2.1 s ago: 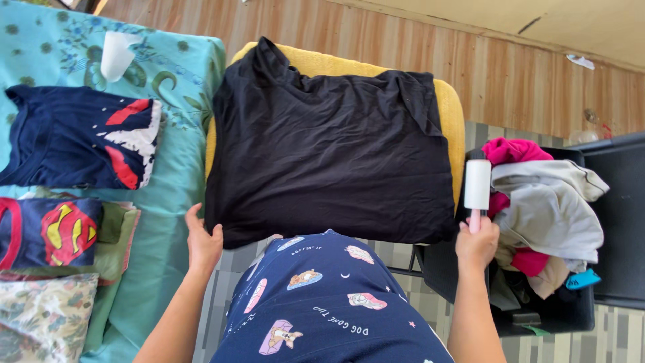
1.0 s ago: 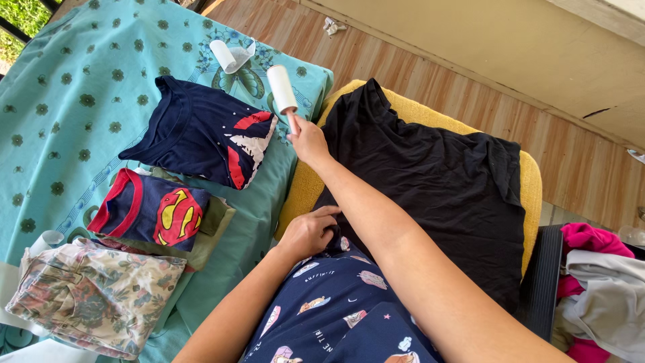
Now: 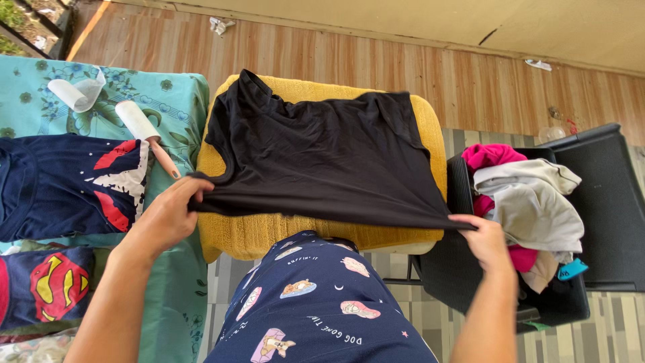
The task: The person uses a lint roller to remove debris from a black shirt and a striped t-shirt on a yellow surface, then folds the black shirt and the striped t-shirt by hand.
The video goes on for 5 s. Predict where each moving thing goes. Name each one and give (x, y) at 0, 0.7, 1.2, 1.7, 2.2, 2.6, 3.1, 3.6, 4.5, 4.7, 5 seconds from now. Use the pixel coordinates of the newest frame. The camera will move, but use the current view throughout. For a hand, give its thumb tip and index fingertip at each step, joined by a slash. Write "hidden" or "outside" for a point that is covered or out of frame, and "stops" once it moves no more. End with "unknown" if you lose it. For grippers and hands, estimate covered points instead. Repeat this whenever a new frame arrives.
white lint roller with pink handle: (144, 131) (144, 131) (144, 131) (144, 131) (144, 131) (144, 131) (144, 131) (144, 131) (144, 131) (155, 111) (174, 67)
black t-shirt: (322, 156) (321, 183) (327, 181) (328, 166) (331, 9) (333, 137) (332, 143) stops
left hand: (195, 211)/(210, 189) (222, 175)/(206, 174) (208, 157)/(206, 157) (184, 91)/(190, 89) outside (197, 184)/(191, 180) (196, 197)/(191, 190) (205, 207)/(197, 200) (232, 205)/(222, 188) (254, 194)/(238, 170) (249, 201)/(229, 172)
right hand: (458, 229)/(454, 217) (428, 160)/(428, 149) (443, 172)/(459, 156) (472, 115)/(492, 91) (557, 32)/outside (464, 178)/(473, 154) (463, 191)/(475, 174) (460, 207)/(469, 191) (241, 144)/(240, 135) (182, 144)/(178, 121) (211, 107)/(201, 88)

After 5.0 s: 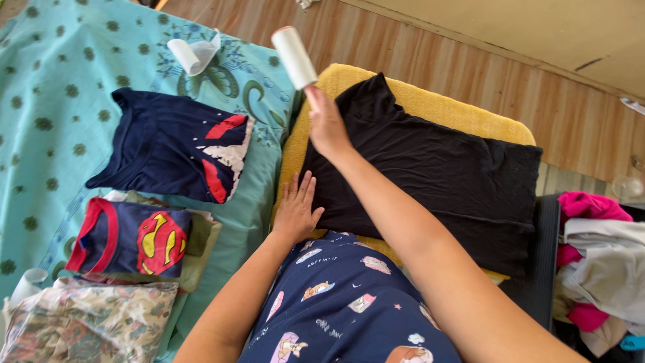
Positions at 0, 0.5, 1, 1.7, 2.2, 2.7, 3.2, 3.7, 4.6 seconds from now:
white lint roller with pink handle: (299, 69) (380, 192) (456, 105) (468, 172) (574, 101) (357, 176) (420, 42) (381, 211) (333, 206)
left hand: (323, 208)/(311, 175) (349, 214)/(315, 168) (353, 215)/(320, 168) (404, 259)/(419, 238) (410, 266)/(419, 234) (353, 214)/(307, 191) (361, 216)/(315, 185) (348, 222)/(309, 178) (324, 222)/(281, 181)
right hand: (317, 113)/(314, 93) (400, 209)/(391, 198) (469, 126)/(467, 117) (479, 191)/(475, 186) (561, 132)/(562, 122) (380, 182)/(368, 175) (433, 60)/(432, 61) (401, 225)/(393, 216) (362, 220)/(356, 213)

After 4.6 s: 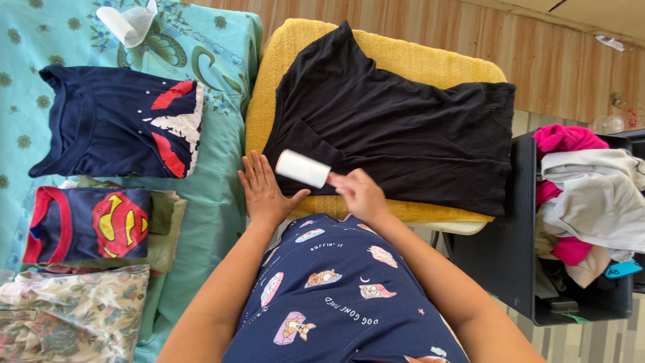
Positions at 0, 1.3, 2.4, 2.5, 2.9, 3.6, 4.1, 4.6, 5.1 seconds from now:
white lint roller with pink handle: (313, 172) (474, 187) (326, 135) (287, 125) (248, 119) stops
black t-shirt: (388, 133) (388, 133) (388, 133) (388, 133) (388, 133) (385, 143) (376, 150) (371, 144) (370, 168)
left hand: (308, 191)/(258, 155) (344, 185)/(316, 140) (344, 154)/(345, 154) (307, 144)/(306, 148) (265, 149)/(247, 131) (292, 143)/(273, 115) (305, 83)/(283, 65) (274, 51)/(270, 46) (257, 168)/(256, 161)
right hand: (345, 184)/(339, 178) (465, 216)/(473, 203) (358, 187)/(354, 162) (354, 190)/(350, 159) (480, 177)/(483, 168) (503, 170)/(504, 158) (480, 106)/(475, 89) (514, 116)/(522, 115) (499, 189)/(499, 188)

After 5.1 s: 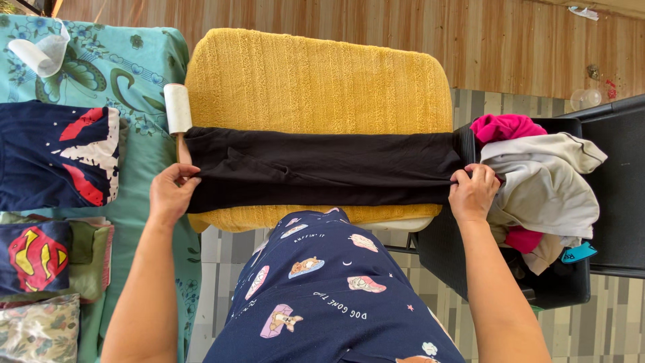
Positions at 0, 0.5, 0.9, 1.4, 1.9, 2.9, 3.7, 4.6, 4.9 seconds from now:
black t-shirt: (322, 168) (327, 177) (321, 182) (302, 179) (308, 171) (386, 189) (398, 197) (83, 216) (6, 153)
left hand: (198, 178)/(197, 171) (221, 139)/(225, 132) (213, 163)/(208, 148) (193, 181)/(178, 182) (224, 184)/(223, 185) (336, 199)/(330, 176) (353, 197)/(321, 152) (113, 219)/(99, 186) (55, 177)/(30, 160)
right hand: (456, 182)/(455, 181) (418, 196)/(415, 183) (441, 183)/(456, 181) (406, 179)/(416, 165) (314, 167)/(317, 152) (405, 192)/(406, 161) (412, 195)/(403, 167) (220, 135)/(222, 119) (239, 147)/(241, 138)

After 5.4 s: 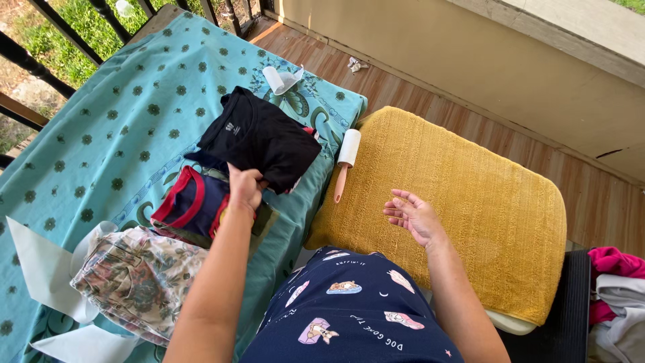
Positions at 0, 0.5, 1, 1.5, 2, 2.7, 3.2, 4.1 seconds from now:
black t-shirt: (259, 138) (253, 130) (298, 145) stops
pink and blue striped t-shirt: hidden hidden hidden hidden hidden hidden outside (479, 197)
left hand: (259, 171)/(237, 140) (258, 164)/(220, 134) (299, 179)/(266, 152) (489, 260)/(513, 220) (540, 284)/(552, 248) (556, 304)/(569, 271) outside (481, 104)/(492, 96)
right hand: (396, 200)/(392, 192) (389, 205)/(385, 196) (427, 241)/(422, 231) (595, 361)/(598, 354) (523, 340)/(522, 329) (506, 344)/(507, 343) outside outside

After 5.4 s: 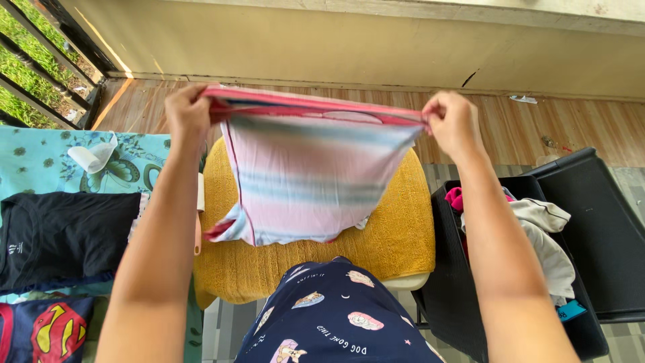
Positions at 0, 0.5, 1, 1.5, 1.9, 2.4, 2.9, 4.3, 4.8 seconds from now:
white lint roller with pink handle: (200, 204) (200, 204) (200, 204) (200, 204) (199, 192) (360, 192) (366, 175) (357, 221) (367, 109)
pink and blue striped t-shirt: (307, 171) (318, 117) (309, 182) (312, 185) (308, 174) stops
left hand: (206, 91)/(216, 81) (214, 162)/(227, 159) (236, 249)/(243, 243) (211, 237)/(199, 234) (217, 221)/(219, 220) (354, 258)/(358, 236) (353, 266)/(369, 241) (351, 281)/(343, 239) (328, 266)/(336, 239)
right hand: (431, 109)/(428, 110) (428, 178)/(429, 170) (386, 243)/(386, 242) (381, 262)/(383, 255) (325, 230)/(322, 224) (370, 218)/(367, 209) (388, 182)/(386, 184) (386, 220)/(381, 219) (386, 122)/(384, 120)

